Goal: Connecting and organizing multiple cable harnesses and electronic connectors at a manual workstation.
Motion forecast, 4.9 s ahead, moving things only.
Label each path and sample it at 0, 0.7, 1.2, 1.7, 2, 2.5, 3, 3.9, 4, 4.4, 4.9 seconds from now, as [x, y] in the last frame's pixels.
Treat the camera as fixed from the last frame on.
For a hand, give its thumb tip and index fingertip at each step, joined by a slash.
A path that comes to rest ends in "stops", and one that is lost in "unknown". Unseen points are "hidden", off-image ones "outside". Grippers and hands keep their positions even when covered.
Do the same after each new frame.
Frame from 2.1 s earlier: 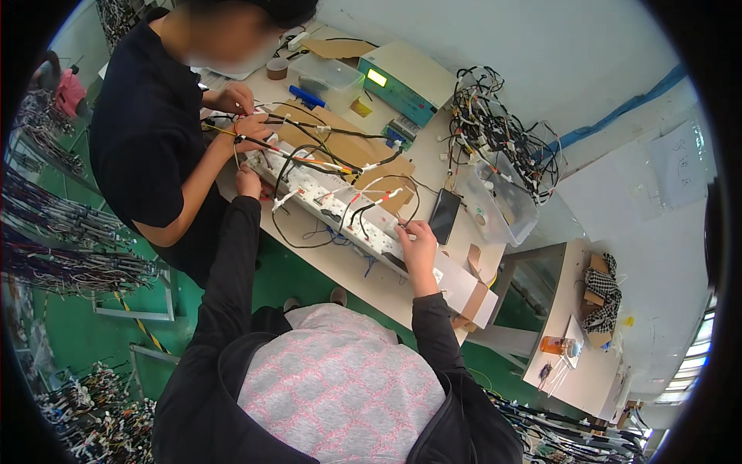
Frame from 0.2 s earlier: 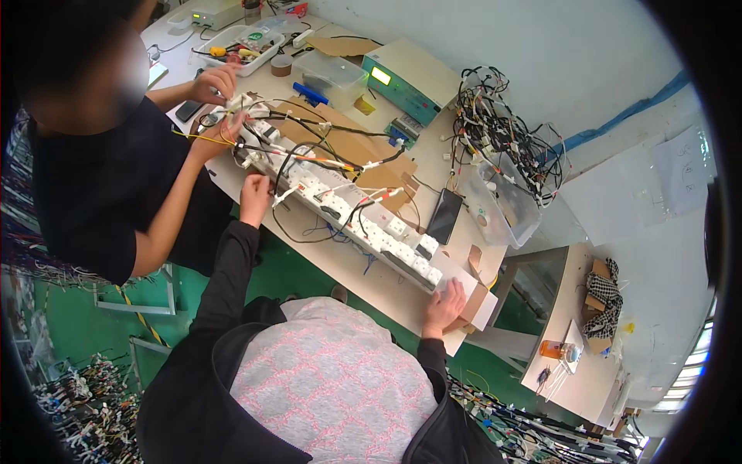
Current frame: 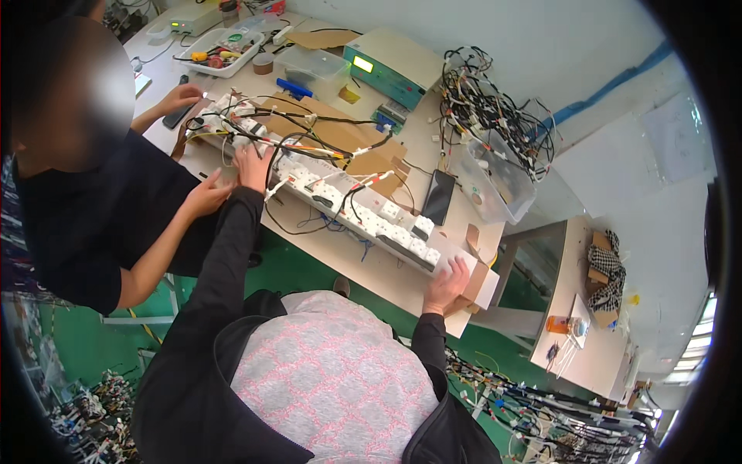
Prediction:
black wire harness with white connectors: [301, 148] [332, 120] [331, 167] [322, 294] [317, 272] [286, 340] [301, 278] [400, 387] [452, 443] hidden hidden
left hand: [269, 149]/[250, 147] [294, 136]/[296, 133] [247, 191]/[262, 184] [293, 245]/[293, 253] [306, 369]/[319, 357] [237, 302]/[260, 301] [280, 178]/[284, 183] [157, 335]/[192, 351] [153, 397]/[187, 415] [462, 418]/[478, 429] [338, 379]/[333, 368]
right hand: [445, 266]/[453, 259] [340, 291]/[320, 271] [392, 262]/[378, 252] [371, 325]/[366, 314] [325, 284]/[313, 280] [334, 380]/[341, 382] [310, 388]/[309, 393] [376, 428]/[378, 428] outside unknown

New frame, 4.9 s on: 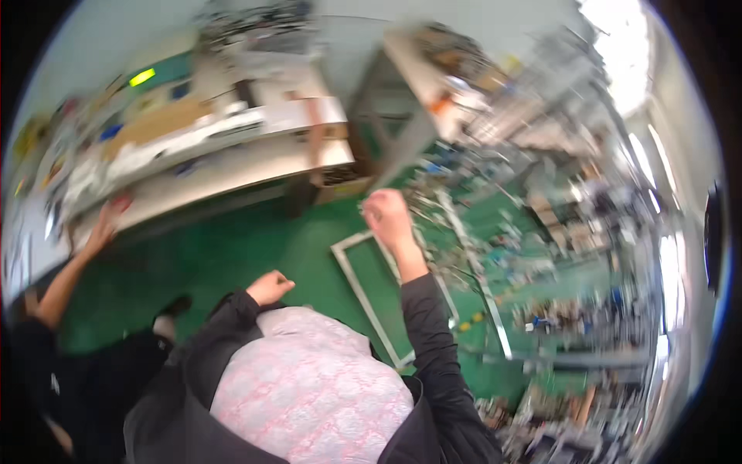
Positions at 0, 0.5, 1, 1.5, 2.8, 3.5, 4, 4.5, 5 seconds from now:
black wire harness with white and blue connectors: hidden hidden hidden hidden [143, 278] [253, 453] [257, 458] [206, 241] [215, 153]
left hand: [293, 283]/[286, 283] [203, 297]/[199, 297] [231, 275]/[224, 279] [182, 276]/[173, 272] [224, 379]/[221, 383] outside outside [127, 213]/[118, 225] [215, 158]/[218, 170]
right hand: [367, 210]/[370, 205] [290, 150]/[294, 149] [242, 248]/[238, 244] [262, 263]/[257, 265] [162, 297]/[190, 301] [97, 275]/[117, 291] [85, 291]/[113, 303] [210, 261]/[226, 251] [229, 210]/[227, 204]

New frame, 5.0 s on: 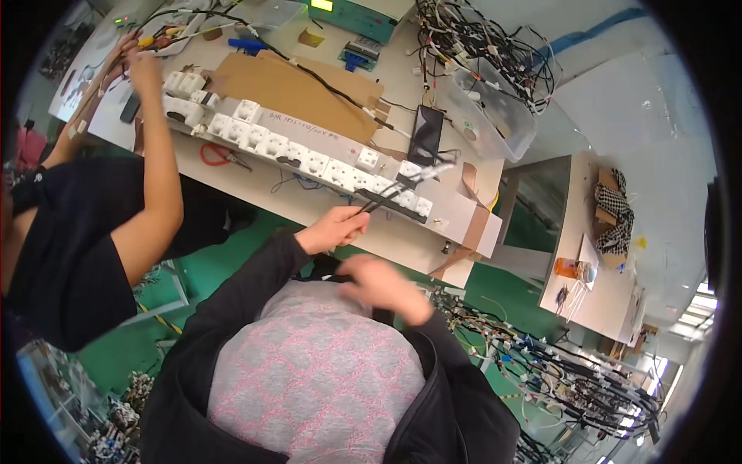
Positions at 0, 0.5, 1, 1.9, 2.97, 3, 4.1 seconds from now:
black wire harness with white and blue connectors: [371, 206] [261, 187] [205, 202] [239, 202] [260, 101] [271, 98] [267, 84]
left hand: [367, 217]/[360, 232] [239, 210]/[247, 229] [213, 227]/[218, 240] [237, 235]/[242, 251] [270, 109]/[290, 121] [278, 99]/[301, 109] [231, 58]/[250, 91]
right hand: [342, 287]/[344, 272] [353, 90]/[364, 82] [240, 60]/[233, 52] [221, 139]/[223, 133] [312, 126]/[310, 130] [304, 154]/[307, 157] [342, 125]/[324, 103]

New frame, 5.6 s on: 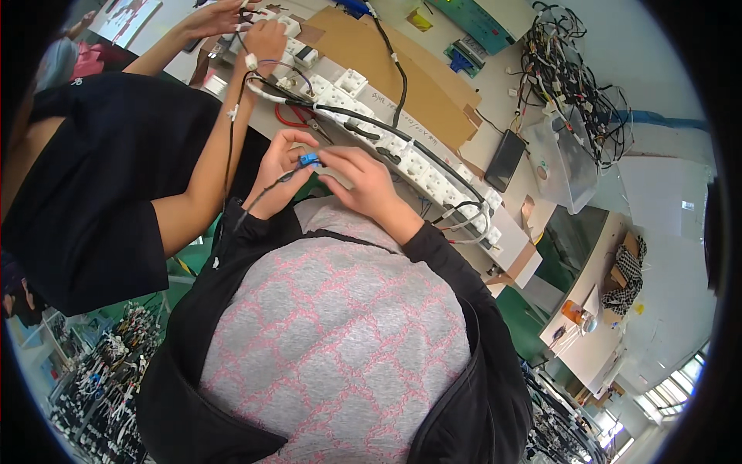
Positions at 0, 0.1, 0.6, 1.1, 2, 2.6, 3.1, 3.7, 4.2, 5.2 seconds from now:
black wire harness with white and blue connectors: [388, 130] [390, 129] [410, 100] [403, 111] [415, 125] [411, 110] [407, 105] [399, 101] [397, 106] [424, 84]
left hand: [312, 168]/[307, 139] [315, 167]/[308, 141] [322, 121]/[325, 115] [330, 125]/[327, 119] [339, 92]/[337, 80] [334, 86]/[335, 75] [348, 88]/[343, 77] [335, 88]/[332, 83] [334, 82]/[338, 74] [391, 206]/[403, 197]
right hand: [326, 178]/[325, 158] [320, 169]/[318, 152] [368, 91]/[370, 81] [352, 101]/[351, 86] [382, 100]/[386, 93] [351, 119]/[351, 115] [323, 121]/[324, 116] [323, 118]/[329, 112] [334, 111]/[344, 97] [479, 187]/[463, 182]

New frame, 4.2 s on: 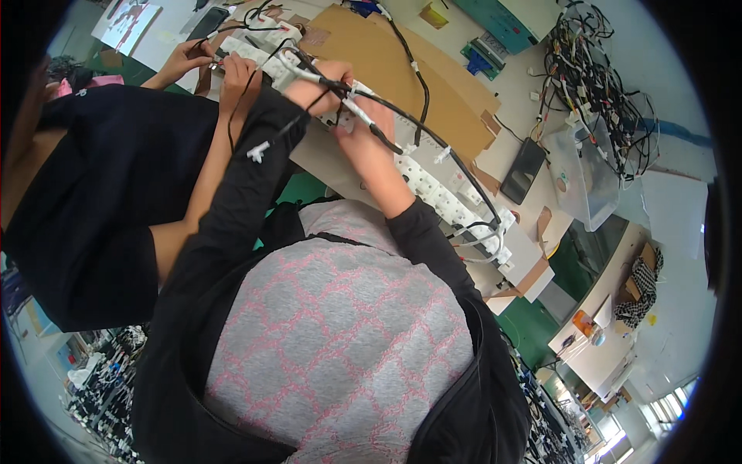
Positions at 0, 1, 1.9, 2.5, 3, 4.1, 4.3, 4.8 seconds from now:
black wire harness with white and blue connectors: [406, 116] [433, 96] [421, 79] [397, 145] [387, 106] [384, 98] [388, 94] [377, 90]
left hand: [340, 90]/[344, 82] [399, 222]/[411, 211] [324, 173]/[341, 167] [350, 199]/[342, 197] [400, 242]/[399, 222] [408, 136]/[403, 155] [354, 153]/[361, 164] [283, 187]/[289, 175]
right hand: [339, 123]/[349, 109] [486, 214]/[471, 205] [455, 230]/[446, 159] [380, 164]/[387, 161] [377, 155]/[397, 144] [331, 217]/[336, 212] [337, 217]/[337, 211] [359, 203]/[361, 198]

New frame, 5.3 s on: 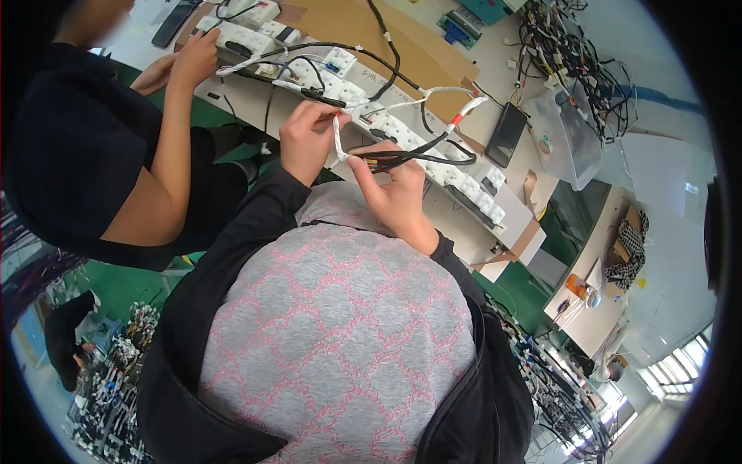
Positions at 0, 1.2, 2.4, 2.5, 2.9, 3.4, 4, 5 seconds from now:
black wire harness with white and blue connectors: [388, 67] [394, 68] [402, 67] [403, 65] [403, 64] [400, 63] [398, 65] [408, 69]
left hand: [347, 119]/[340, 110] [328, 118]/[317, 134] [374, 201]/[383, 198] [371, 191]/[376, 184] [385, 186]/[384, 178] [406, 162]/[404, 157] [422, 207]/[427, 199] [394, 146]/[392, 136]
right hand: [353, 160]/[356, 156] [375, 174]/[378, 167] [387, 209]/[396, 201] [392, 208]/[396, 201] [404, 192]/[408, 186] [426, 173]/[435, 178] [424, 170]/[440, 171] [411, 189]/[426, 180]

